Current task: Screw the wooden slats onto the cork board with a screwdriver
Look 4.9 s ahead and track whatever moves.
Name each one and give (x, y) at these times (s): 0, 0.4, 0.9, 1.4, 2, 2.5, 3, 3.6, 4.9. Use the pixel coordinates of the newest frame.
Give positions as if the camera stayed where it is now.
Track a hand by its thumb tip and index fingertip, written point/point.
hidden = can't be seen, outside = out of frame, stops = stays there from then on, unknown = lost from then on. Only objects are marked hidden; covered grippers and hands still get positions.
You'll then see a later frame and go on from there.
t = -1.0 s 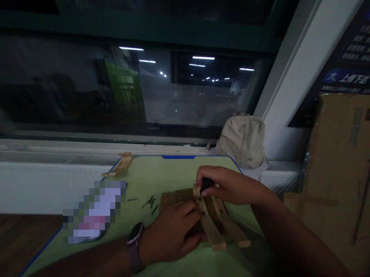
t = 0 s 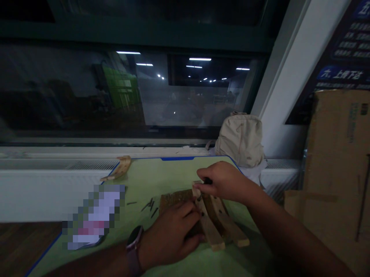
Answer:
small black-handled screwdriver: (206, 182) (202, 187) (207, 187) (207, 181) (201, 181) (205, 192) (208, 186) (205, 181) (201, 184)
right hand: (196, 187)/(206, 185) (201, 195)/(200, 191) (204, 194)/(202, 185) (197, 180)/(208, 181) (194, 185)/(198, 180) (205, 202)/(197, 192) (200, 178)/(209, 177) (197, 181)/(203, 180) (197, 189)/(195, 184)

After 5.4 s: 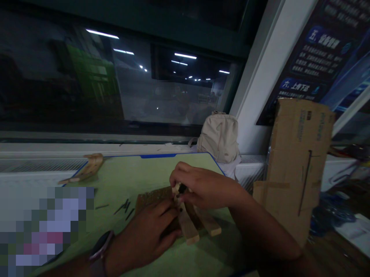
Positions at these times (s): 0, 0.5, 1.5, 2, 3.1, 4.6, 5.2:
small black-handled screwdriver: (182, 189) (184, 180) (186, 185) (185, 185) (180, 179) (177, 179) (181, 175)
left hand: (174, 229)/(184, 215) (176, 230)/(182, 221) (176, 231)/(180, 221) (177, 232)/(180, 223) (176, 230)/(180, 220) stops
right hand: (179, 199)/(174, 189) (177, 179)/(184, 175) (186, 191)/(177, 189) (186, 192)/(178, 186) (172, 185)/(176, 178) (176, 177)/(171, 175) (171, 172)/(180, 167)

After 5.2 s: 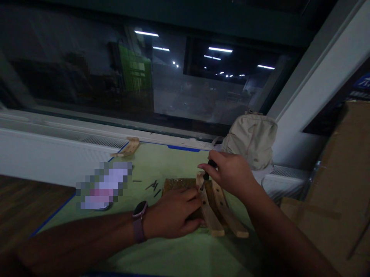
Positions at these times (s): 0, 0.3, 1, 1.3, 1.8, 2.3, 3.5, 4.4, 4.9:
left hand: (202, 223)/(201, 210) (201, 224)/(202, 211) (195, 219)/(204, 210) (196, 219)/(206, 211) (195, 220)/(203, 213) (197, 219)/(204, 211) (196, 217)/(205, 211) (197, 217)/(205, 211) (199, 220)/(204, 213)
right hand: (200, 165)/(208, 162) (205, 163)/(201, 159) (200, 179)/(205, 170) (212, 181)/(210, 179) (201, 174)/(205, 167) (199, 171)/(206, 169) (207, 165)/(211, 168) (208, 176)/(203, 171) (203, 172)/(214, 176)

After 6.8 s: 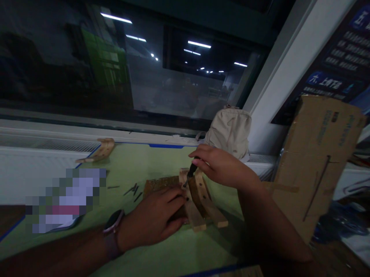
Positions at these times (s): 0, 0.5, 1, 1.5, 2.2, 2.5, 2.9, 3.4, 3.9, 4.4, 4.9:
right hand: (192, 161)/(190, 163) (186, 159)/(196, 159) (189, 176)/(189, 170) (185, 172)/(189, 166) (179, 167)/(195, 168) (189, 170)/(186, 163) (175, 172)/(183, 171) (186, 168)/(180, 163) (178, 161)/(181, 161) (194, 178)/(185, 179) (177, 171)/(192, 167)

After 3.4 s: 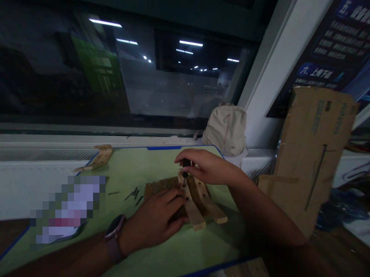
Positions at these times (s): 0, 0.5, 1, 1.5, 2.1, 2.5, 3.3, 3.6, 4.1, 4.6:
small black-handled screwdriver: (186, 168) (185, 173) (190, 173) (189, 171) (191, 170) (195, 161) (214, 173) (205, 175) (201, 175) (185, 172)
right hand: (183, 168)/(177, 164) (175, 162)/(178, 161) (192, 178)/(183, 179) (175, 172)/(190, 167) (183, 176)/(189, 172) (187, 157)/(198, 156) (218, 169)/(220, 168) (212, 176)/(211, 171) (208, 176)/(200, 168) (192, 167)/(174, 167)

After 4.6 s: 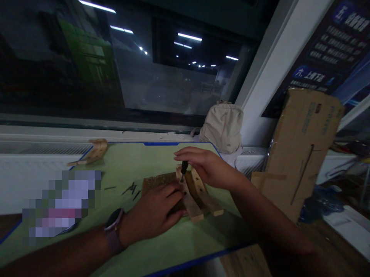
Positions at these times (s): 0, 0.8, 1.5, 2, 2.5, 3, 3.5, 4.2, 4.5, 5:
small black-handled screwdriver: (184, 167) (193, 164) (190, 167) (191, 165) (186, 163) (189, 171) (190, 165) (183, 174) (191, 164) (183, 169)
right hand: (191, 163)/(174, 163) (180, 162)/(186, 155) (190, 172)/(188, 170) (188, 170)/(185, 164) (176, 165)/(184, 159) (192, 171)/(187, 173) (180, 163)/(188, 160) (179, 180)/(180, 172) (183, 161)/(194, 161) (177, 171)/(181, 165)

